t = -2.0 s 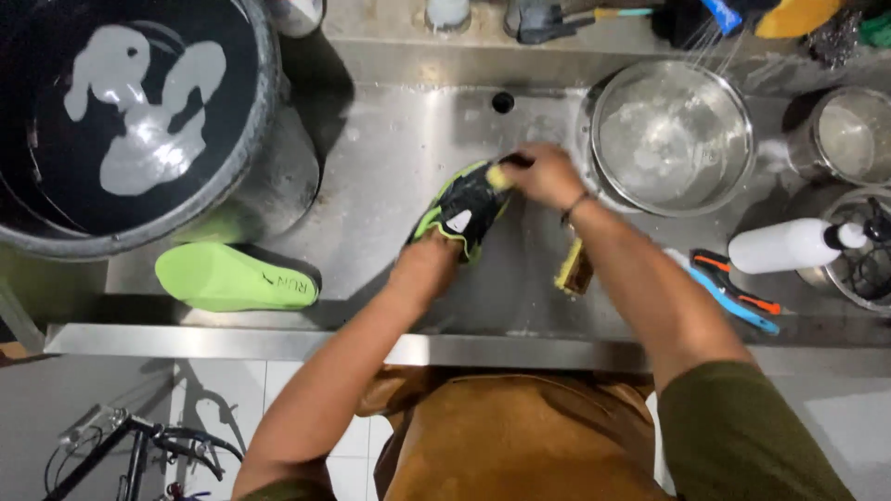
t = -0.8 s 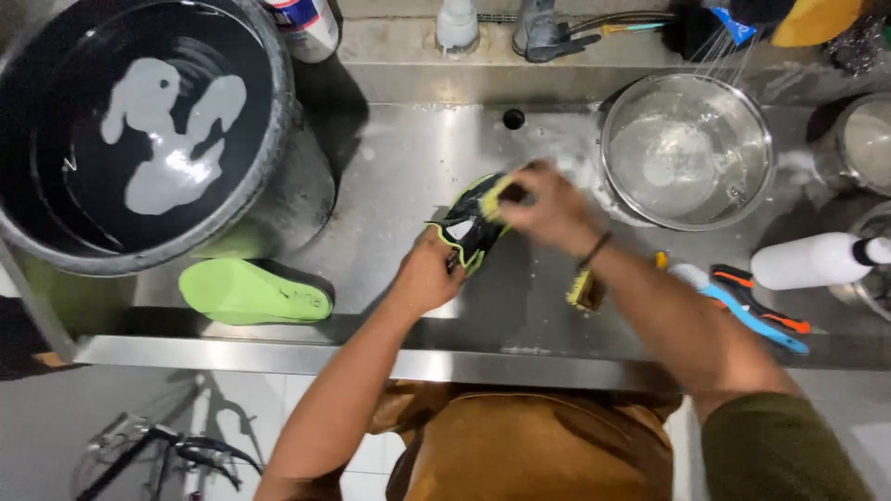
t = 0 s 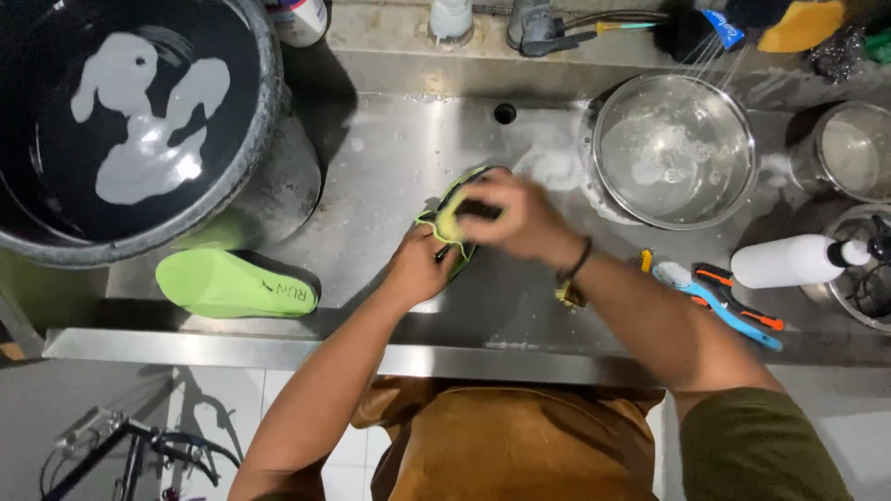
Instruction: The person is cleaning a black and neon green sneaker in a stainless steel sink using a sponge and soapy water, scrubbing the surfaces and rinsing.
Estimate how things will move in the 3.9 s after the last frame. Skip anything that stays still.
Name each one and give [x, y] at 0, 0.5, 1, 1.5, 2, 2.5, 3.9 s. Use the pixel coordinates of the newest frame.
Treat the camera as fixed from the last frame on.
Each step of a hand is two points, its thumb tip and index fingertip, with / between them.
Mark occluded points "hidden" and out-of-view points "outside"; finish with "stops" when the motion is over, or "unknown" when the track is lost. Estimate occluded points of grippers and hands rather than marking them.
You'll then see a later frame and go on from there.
black and neon green sneaker: [451, 225] [460, 234] [478, 218] [465, 218] [467, 223] [463, 223] [460, 219]
dark scrub brush with yellow bristles: [466, 213] [470, 200] [522, 162] [483, 219] [528, 188] [509, 188] [525, 177]
left hand: [466, 245]/[449, 250] [476, 274]/[469, 275] [466, 258]/[459, 253] [456, 253]/[447, 260] [450, 250]/[449, 247] [449, 254]/[441, 259] [479, 215]/[466, 193]
right hand: [468, 215]/[469, 189] [468, 210]/[466, 189] [492, 176]/[507, 157] [482, 226]/[485, 196] [509, 205]/[520, 182] [498, 202]/[513, 173] [523, 183]/[535, 160]

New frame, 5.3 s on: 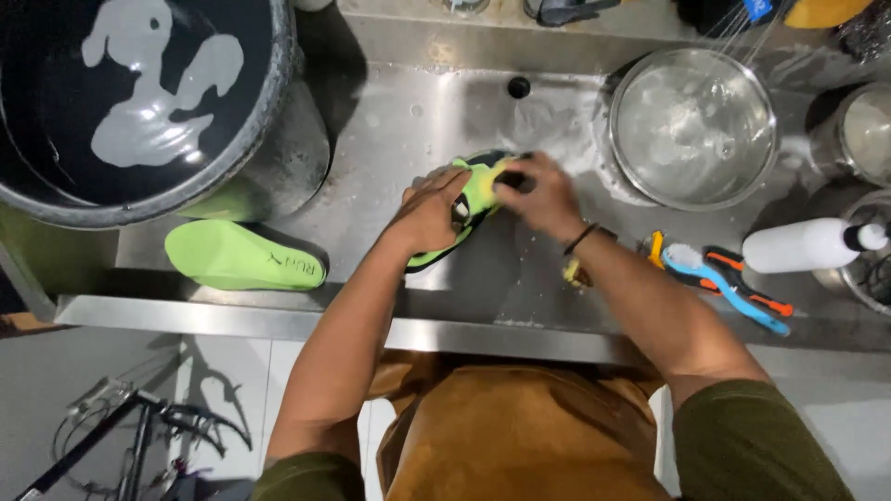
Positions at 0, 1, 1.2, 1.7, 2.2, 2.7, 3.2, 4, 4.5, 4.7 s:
dark scrub brush with yellow bristles: [504, 180] [493, 208] [526, 174] [505, 183] [521, 152] [462, 181] [490, 146] [562, 103] [501, 186] [536, 150]
left hand: [454, 225]/[466, 171] [457, 226]/[462, 171] [462, 224]/[462, 170] [461, 224]/[462, 169] [461, 211]/[445, 161] [454, 223]/[433, 144] [450, 222]/[411, 153] [450, 219]/[453, 173] [472, 212]/[464, 143] [463, 211]/[473, 163]
right hand: [491, 198]/[501, 173] [486, 226]/[497, 203] [513, 196]/[526, 170] [500, 209]/[507, 184] [498, 164]/[510, 146] [456, 187]/[455, 163] [466, 154]/[479, 145] [551, 113]/[560, 85] [524, 190]/[536, 162] [516, 169]/[523, 151]

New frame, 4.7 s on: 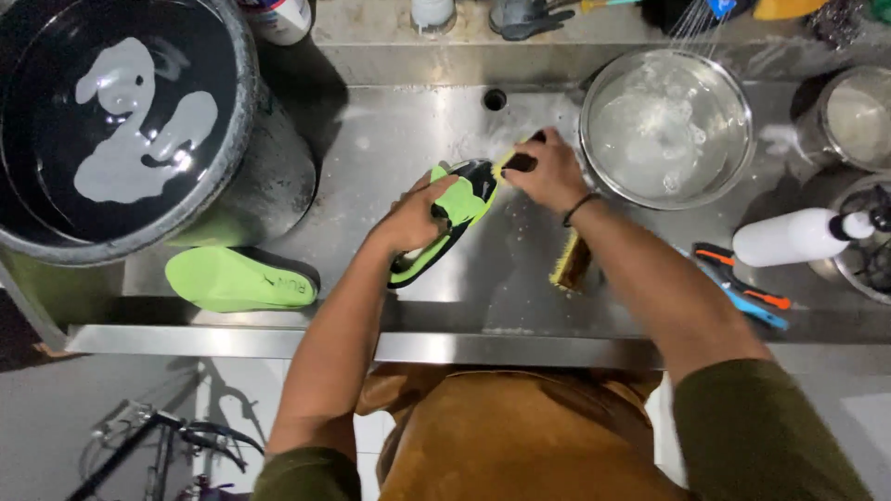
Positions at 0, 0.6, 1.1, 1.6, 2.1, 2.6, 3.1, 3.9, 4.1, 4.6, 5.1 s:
dark scrub brush with yellow bristles: [517, 159] [496, 166] [472, 169] [508, 170] [622, 136] [510, 214] [501, 181] [496, 179] [502, 224] [542, 236] [655, 137]
left hand: [448, 223]/[456, 176] [454, 225]/[446, 161] [455, 226]/[444, 152] [455, 227]/[446, 146] [461, 203]/[464, 192] [455, 192]/[466, 184] [456, 193]/[466, 185] [457, 193]/[470, 187] [455, 192]/[468, 193] [449, 192]/[462, 184] [400, 252]/[408, 230]
right hand: [498, 179]/[504, 160] [480, 180]/[483, 160] [468, 179]/[473, 155] [495, 168]/[505, 150] [602, 150]/[628, 128] [512, 235]/[500, 212] [505, 214]/[490, 185] [502, 213]/[482, 166] [510, 249]/[478, 209] [539, 255]/[536, 205] [630, 149]/[659, 122]

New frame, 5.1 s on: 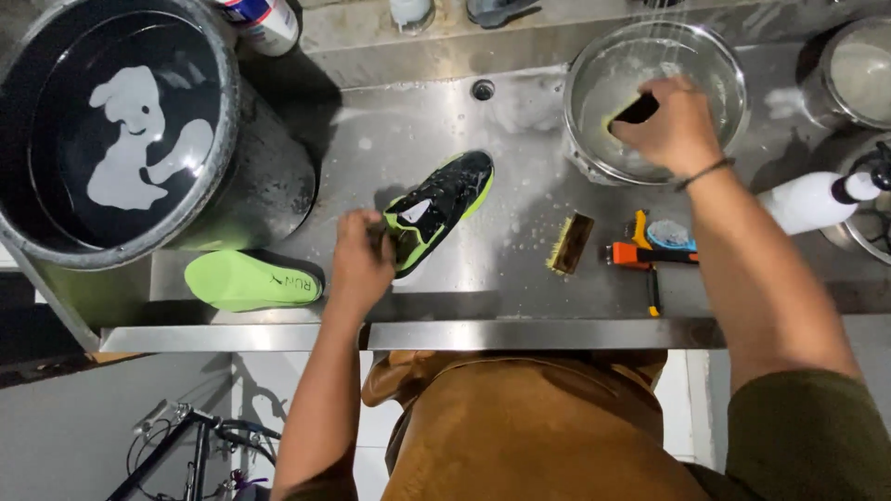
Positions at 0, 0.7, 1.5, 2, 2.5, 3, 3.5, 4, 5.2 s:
black and neon green sneaker: [436, 212] [447, 212] [457, 199] [459, 181] [448, 179] [417, 200] [422, 213] [426, 206] [432, 203]
dark scrub brush with yellow bristles: [632, 113] [465, 166] [466, 158] [444, 230] [465, 250] [638, 130] [499, 156] [511, 158] [552, 162]
left hand: [384, 242]/[389, 220] [424, 214]/[426, 218] [436, 208]/[437, 192] [431, 212]/[435, 200] [434, 211]/[429, 199] [449, 216]/[444, 191] [436, 245]/[403, 189] [435, 232]/[399, 184] [471, 186]/[465, 151]
right hand: [607, 127]/[636, 98] [455, 204]/[452, 169] [452, 198]/[452, 161] [441, 258]/[431, 221] [467, 285]/[456, 247] [610, 147]/[637, 138] [476, 179]/[487, 154] [497, 172]/[511, 141] [535, 186]/[549, 145]

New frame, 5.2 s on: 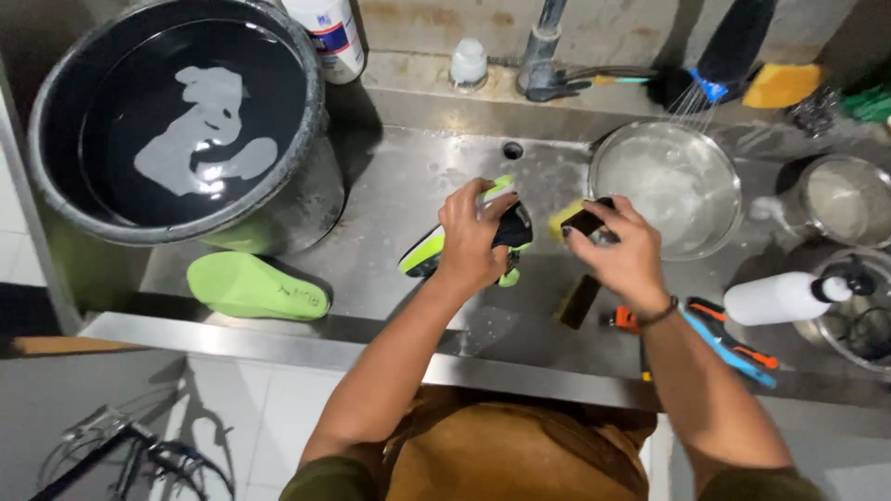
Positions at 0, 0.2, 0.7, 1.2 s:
black and neon green sneaker: [471, 237] [475, 238] [487, 229] [474, 216]
dark scrub brush with yellow bristles: [582, 220] [547, 237] [575, 205] [559, 226]
left hand: [510, 228]/[510, 196] [514, 239]/[518, 202] [488, 230]/[494, 212] [466, 220]/[451, 192]
right hand: [563, 239]/[581, 205] [528, 256]/[547, 224] [556, 221]/[572, 193] [534, 246]/[560, 216]

